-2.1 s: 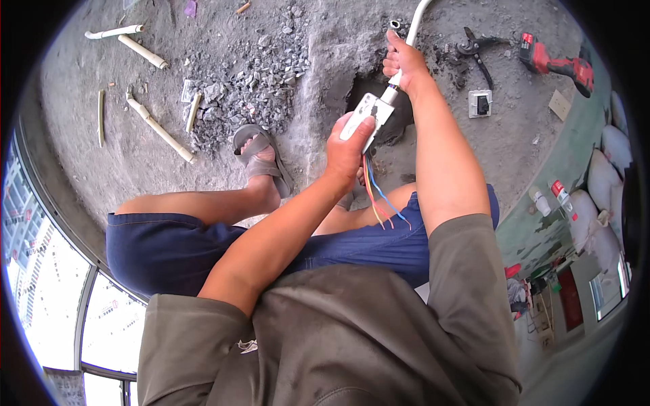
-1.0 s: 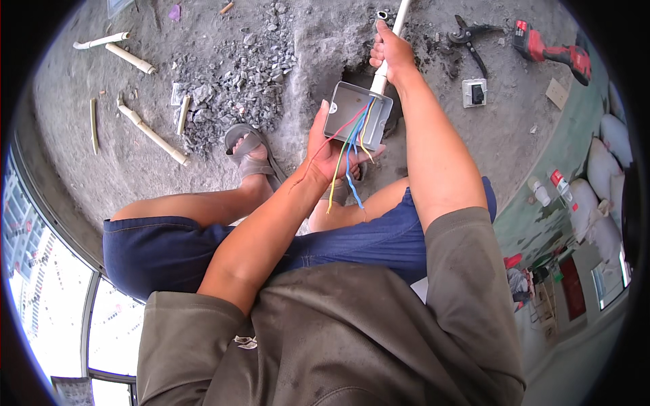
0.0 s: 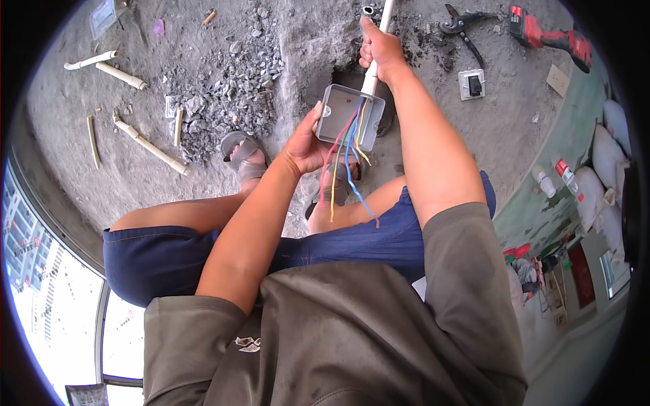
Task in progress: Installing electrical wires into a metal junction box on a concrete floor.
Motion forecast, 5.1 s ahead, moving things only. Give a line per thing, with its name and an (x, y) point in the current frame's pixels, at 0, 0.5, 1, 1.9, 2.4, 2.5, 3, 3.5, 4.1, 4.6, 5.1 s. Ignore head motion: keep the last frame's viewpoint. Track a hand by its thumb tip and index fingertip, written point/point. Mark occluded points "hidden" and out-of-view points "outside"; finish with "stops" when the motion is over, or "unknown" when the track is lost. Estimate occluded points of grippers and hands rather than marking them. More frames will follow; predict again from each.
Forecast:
metal junction box with colored wires: (350, 118) (351, 118) (351, 112) (345, 113) (336, 105) (337, 107) (339, 107) (337, 103) (344, 109) stops
long white PVC conduit: (383, 30) (379, 38) (382, 23) (374, 26) stops
left hand: (315, 99)/(353, 108) (365, 69)/(360, 87) (382, 52)/(373, 60) (375, 52)/(366, 53) (368, 51)/(361, 51) (372, 54)/(364, 56) (366, 51)/(360, 52) (368, 51)/(361, 55) (376, 48)/(367, 53) stops
right hand: (362, 17)/(370, 39) (382, 26)/(367, 41) (381, 117)/(363, 108) (362, 113)/(358, 113) (365, 107)/(352, 104) (365, 106)/(353, 103) (362, 104)/(359, 109) (371, 106)/(360, 104) (375, 105)/(375, 108) (375, 105)/(374, 105) (387, 110)/(380, 104)

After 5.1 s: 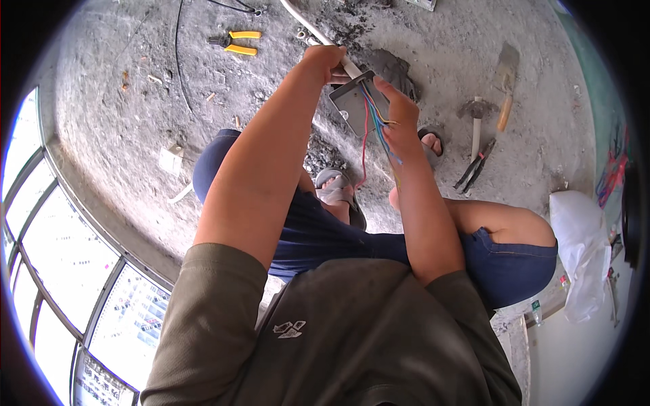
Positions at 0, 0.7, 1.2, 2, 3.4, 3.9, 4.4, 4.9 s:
left hand: (344, 49)/(345, 57) (347, 50)/(345, 58) (347, 53)/(345, 60) (344, 53)/(344, 61) (337, 47)/(332, 59) (338, 47)/(334, 60) (342, 48)/(336, 61) (341, 42)/(337, 52)
right hand: (381, 78)/(380, 79) (372, 84)/(381, 81) (377, 77)/(378, 83) (373, 76)/(377, 81) (368, 79)/(372, 84) (375, 75)/(375, 78) (384, 77)/(378, 77) (390, 75)/(376, 78)

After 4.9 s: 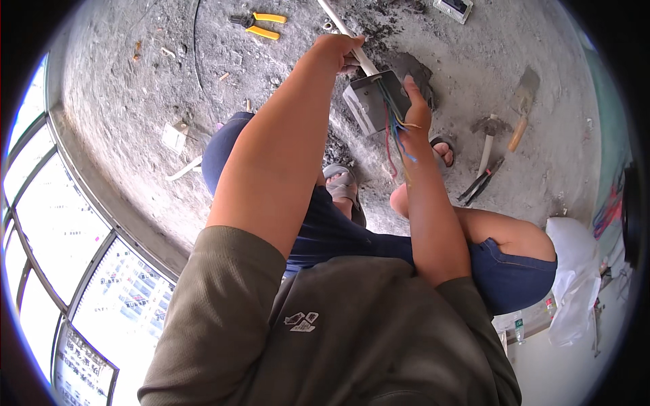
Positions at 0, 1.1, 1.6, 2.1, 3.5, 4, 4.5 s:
metal junction box with colored wires: (376, 101) (366, 105) (370, 102) (373, 101) (398, 100) (392, 99) (401, 97)
left hand: (365, 40)/(359, 49) (352, 40)/(354, 47) (357, 41)/(357, 48) (358, 41)/(359, 49) (366, 47)/(371, 54) (368, 44)/(371, 53) (362, 48)/(371, 50)
right hand: (410, 81)/(396, 82) (376, 88)/(393, 85) (399, 82)/(385, 87) (399, 80)/(397, 86) (417, 81)/(400, 88) (413, 75)/(391, 85) (416, 82)/(417, 86)

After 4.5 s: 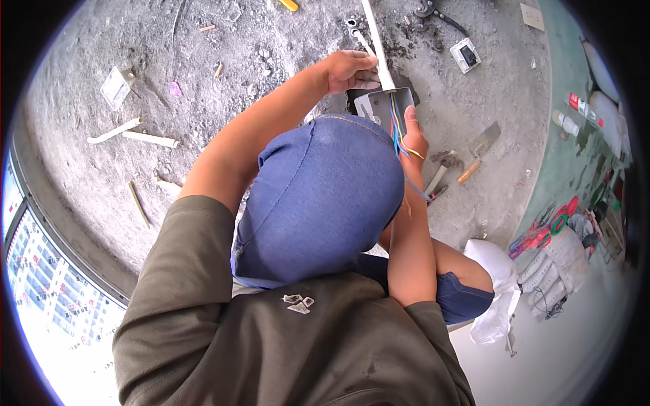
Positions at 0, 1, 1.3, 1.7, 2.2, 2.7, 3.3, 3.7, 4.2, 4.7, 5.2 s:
metal junction box with colored wires: (387, 115) (390, 114) (394, 117) (397, 116) (401, 117) (401, 123) (388, 122) stops
left hand: (376, 59)/(380, 63) (381, 66)/(381, 67) (382, 65)/(381, 66) (380, 65)/(381, 68) (382, 71)/(383, 75) (381, 73)/(383, 77) (382, 75)/(382, 78) (384, 63)/(384, 75) (381, 66)/(383, 73) (379, 73)/(385, 75) (375, 70)/(377, 74)
right hand: (411, 108)/(404, 110) (402, 121)/(394, 121) (412, 128)/(411, 116) (408, 127)/(393, 123) (407, 126)/(395, 125) (405, 136)/(395, 133) (406, 137)/(406, 123) (411, 135)/(410, 111) (412, 133)/(410, 117) (395, 127)/(385, 128) (402, 130)/(394, 129)

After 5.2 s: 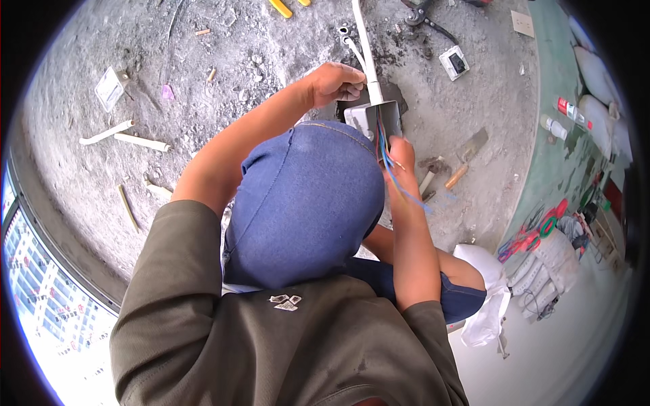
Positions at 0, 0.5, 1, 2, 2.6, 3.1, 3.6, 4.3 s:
left hand: (363, 76)/(365, 81) (365, 79)/(365, 83) (372, 72)/(370, 79) (383, 70)/(370, 77) (386, 73)/(374, 80) (384, 72)/(376, 82) (382, 71)/(379, 80) (375, 69)/(374, 78)
right hand: (389, 135)/(382, 134) (397, 136)/(397, 122) (403, 135)/(401, 117) (396, 112)/(399, 111) (404, 115)/(398, 118) (404, 114)/(405, 111) (398, 116)/(405, 112) (388, 114)/(401, 108)

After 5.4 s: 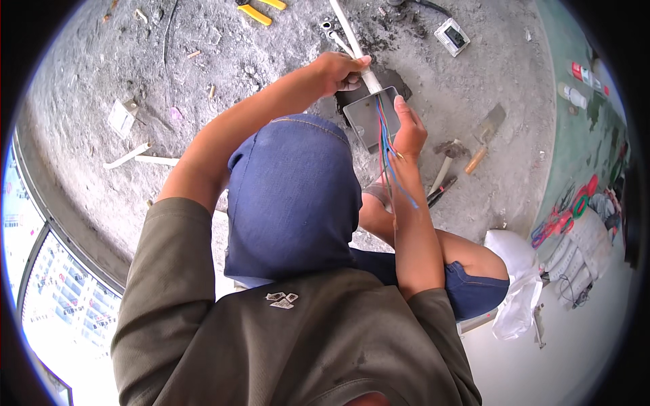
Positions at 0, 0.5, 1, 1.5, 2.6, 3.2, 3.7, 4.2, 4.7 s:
metal junction box with colored wires: (374, 119) (372, 116) (372, 116) (372, 120) (362, 114) (354, 114) (358, 113) (352, 111) (360, 112)
long white PVC conduit: (354, 45) (351, 36) (352, 40) (357, 41) (344, 39) (338, 49) (337, 44) (337, 34) (344, 36)
left hand: (371, 60)/(366, 69) (374, 63)/(366, 70) (350, 54)/(356, 49) (356, 67)/(361, 60) (342, 56)/(349, 55) (340, 54)/(346, 54) (336, 53)/(347, 55) (356, 90)/(340, 76) (355, 100)/(343, 91)
right hand: (401, 99)/(398, 98) (402, 97)/(395, 100) (400, 97)/(396, 98) (400, 99)/(385, 101) (393, 97)/(383, 97) (386, 97)/(377, 97) (381, 96)/(385, 97) (376, 98)/(377, 100) (380, 101)/(382, 99)

